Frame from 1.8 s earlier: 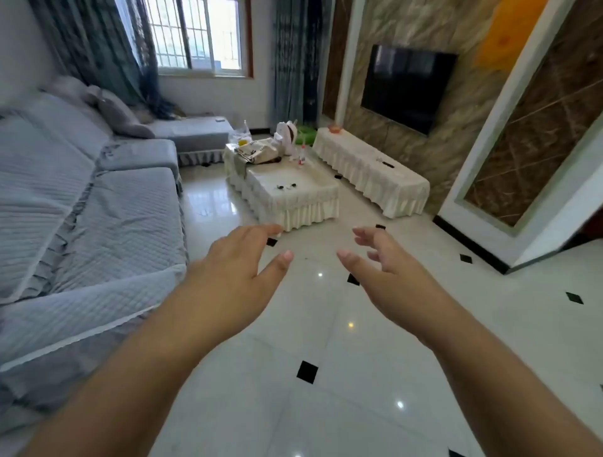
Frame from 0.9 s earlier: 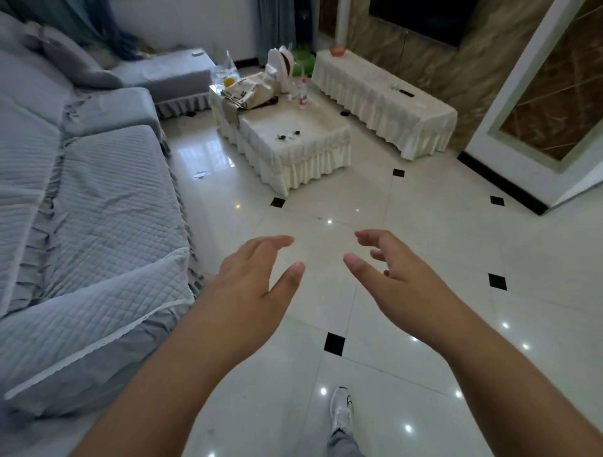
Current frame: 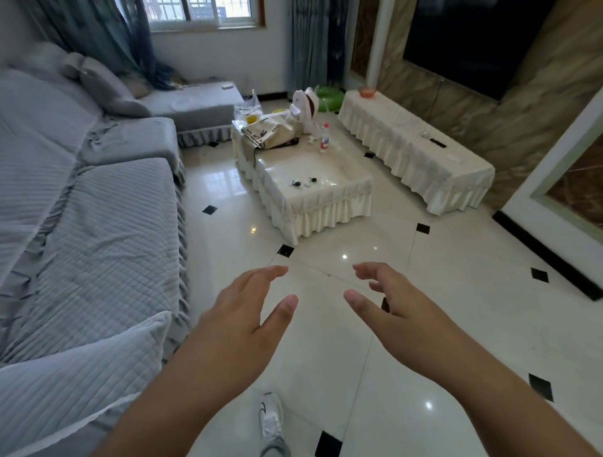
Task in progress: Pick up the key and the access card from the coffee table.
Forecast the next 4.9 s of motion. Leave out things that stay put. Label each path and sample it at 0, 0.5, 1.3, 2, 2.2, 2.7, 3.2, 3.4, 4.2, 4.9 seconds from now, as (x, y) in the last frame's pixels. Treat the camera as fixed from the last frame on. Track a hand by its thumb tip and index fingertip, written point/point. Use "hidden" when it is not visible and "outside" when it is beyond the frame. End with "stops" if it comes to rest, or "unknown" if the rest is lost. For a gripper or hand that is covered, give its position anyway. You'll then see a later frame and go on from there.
left hand: (293, 297)/(289, 262) (272, 170)/(276, 161) (326, 99)/(322, 94) (315, 82)/(314, 79) (309, 76)/(309, 75) (303, 72)/(301, 72) (312, 72)/(306, 73) (310, 75)/(304, 76) (296, 113)/(292, 113) (297, 158)/(294, 158)
right hand: (352, 292)/(353, 264) (312, 168)/(321, 161) (353, 100)/(352, 101) (337, 82)/(340, 85) (326, 75)/(329, 77) (322, 73)/(324, 73) (329, 72)/(327, 74) (325, 76)/(323, 79) (308, 117)/(307, 117) (307, 164)/(306, 163)

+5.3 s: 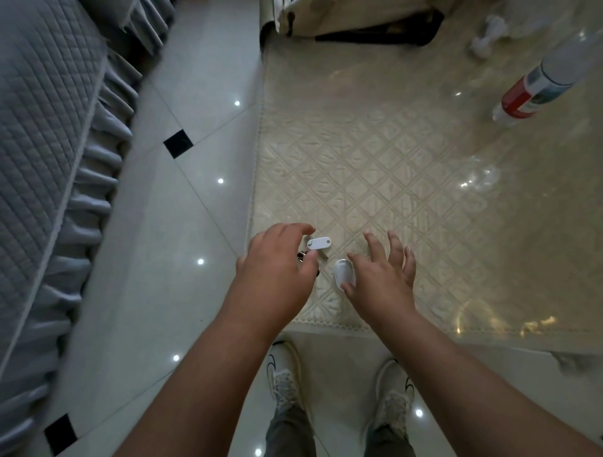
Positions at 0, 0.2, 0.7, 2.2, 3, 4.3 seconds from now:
white oval access card: (344, 273) (343, 274) (332, 257) (254, 224) (267, 220) (265, 240)
bunch of black-headed keys on a ring: (303, 259) (303, 259) (303, 259) (303, 259) (308, 263) (321, 274)
left hand: (313, 248)/(312, 226) (313, 243)/(312, 221) (333, 258)/(328, 230) (254, 227)/(254, 210) (266, 221)/(266, 205) (266, 244)/(266, 226)
right hand: (343, 275)/(347, 256) (349, 279)/(348, 264) (331, 262)/(339, 255) (322, 259)/(314, 262) (320, 268)/(313, 257) (322, 273)/(321, 262)

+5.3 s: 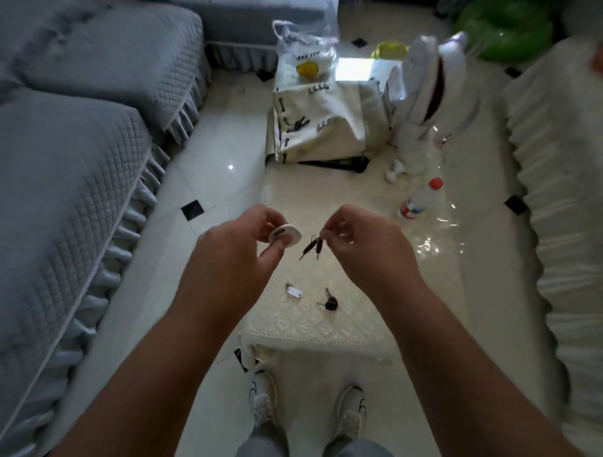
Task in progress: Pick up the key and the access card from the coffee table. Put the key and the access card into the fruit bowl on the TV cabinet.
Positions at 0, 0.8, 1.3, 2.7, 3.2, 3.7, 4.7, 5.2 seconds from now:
white oval access card: (285, 236) hidden hidden hidden hidden hidden outside outside
bunch of black-headed keys on a ring: (314, 247) hidden hidden hidden hidden hidden outside outside

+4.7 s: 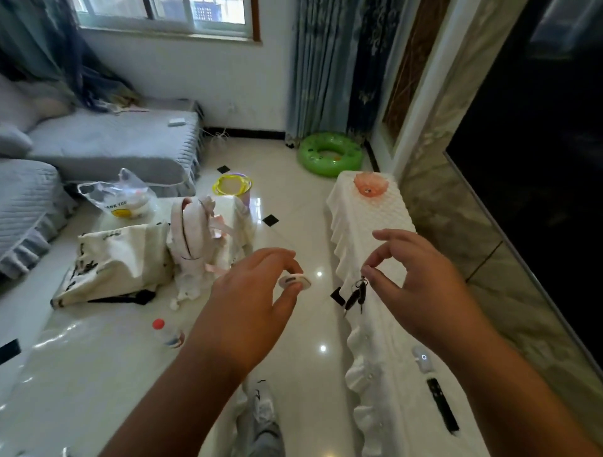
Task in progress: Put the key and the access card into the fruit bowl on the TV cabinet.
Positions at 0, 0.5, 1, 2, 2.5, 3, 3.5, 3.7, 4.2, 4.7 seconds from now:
white oval access card: (294, 282) (279, 161) (289, 122) (299, 63) (308, 47) (333, 38) (369, 52) (380, 63) (387, 90) (384, 128)
bunch of black-headed keys on a ring: (357, 296) (316, 190) (317, 149) (319, 86) (327, 74) (345, 63) (381, 73) (389, 82) (384, 110) (378, 148)
left hand: (304, 282)/(305, 272) (283, 162)/(284, 157) (293, 122)/(293, 118) (301, 63)/(300, 60) (309, 47)/(309, 44) (335, 38)/(336, 36) (369, 50)/(370, 49) (380, 60)/(382, 58) (387, 84)/(390, 84) (385, 123)/(387, 123)
right hand: (361, 271)/(366, 270) (317, 164)/(319, 162) (319, 126)/(320, 125) (320, 65)/(321, 64) (328, 53)/(329, 52) (348, 47)/(349, 46) (383, 57)/(384, 55) (392, 64)/(393, 64) (388, 96)/(389, 96) (382, 138)/(383, 138)

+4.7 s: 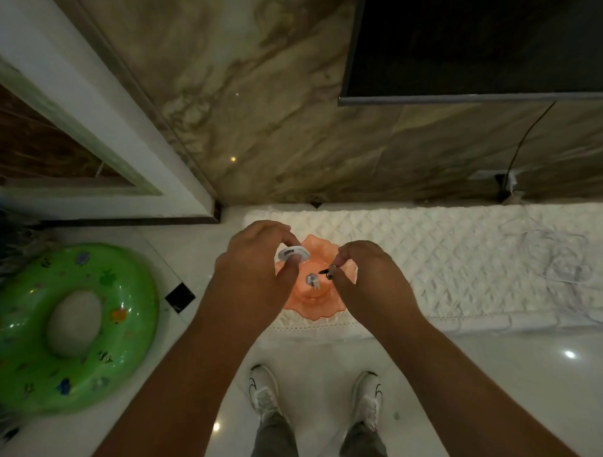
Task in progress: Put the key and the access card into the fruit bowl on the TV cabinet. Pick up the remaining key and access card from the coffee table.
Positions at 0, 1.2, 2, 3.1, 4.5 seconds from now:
white oval access card: (293, 254) (304, 292) (323, 294) (323, 294) hidden
bunch of black-headed keys on a ring: (327, 273) (316, 280) (316, 280) (316, 280) hidden
left hand: (298, 255)/(298, 245) (304, 288)/(303, 285) (307, 288)/(299, 267) unknown
right hand: (334, 268)/(335, 266) (327, 299)/(328, 289) (330, 284)/(334, 272) unknown

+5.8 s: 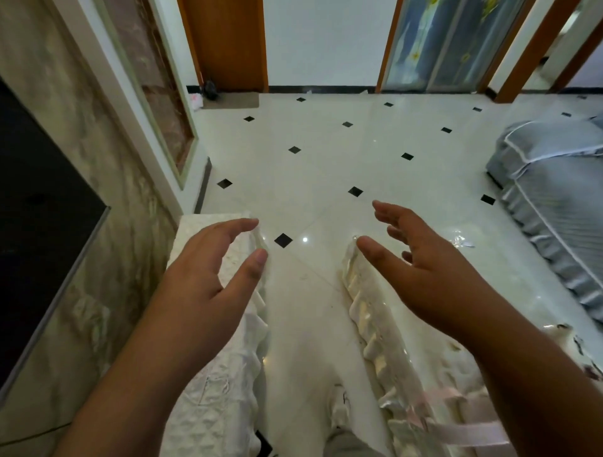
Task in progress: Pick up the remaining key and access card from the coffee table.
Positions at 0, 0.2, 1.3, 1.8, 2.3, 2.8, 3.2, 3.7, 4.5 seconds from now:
left hand: (263, 253)/(262, 219) (275, 194)/(272, 167) (305, 54)/(302, 46) (295, 31)/(295, 25) (320, 12)/(322, 7) (352, 2)/outside outside (413, 8)/(423, 9) (508, 22)/(520, 22)
right hand: (367, 240)/(376, 199) (355, 187)/(363, 159) (334, 57)/(340, 52) (315, 35)/(323, 33) (336, 17)/(344, 16) (371, 7)/(381, 10) (394, 6)/(407, 9) (427, 18)/(441, 23) (520, 30)/(536, 38)

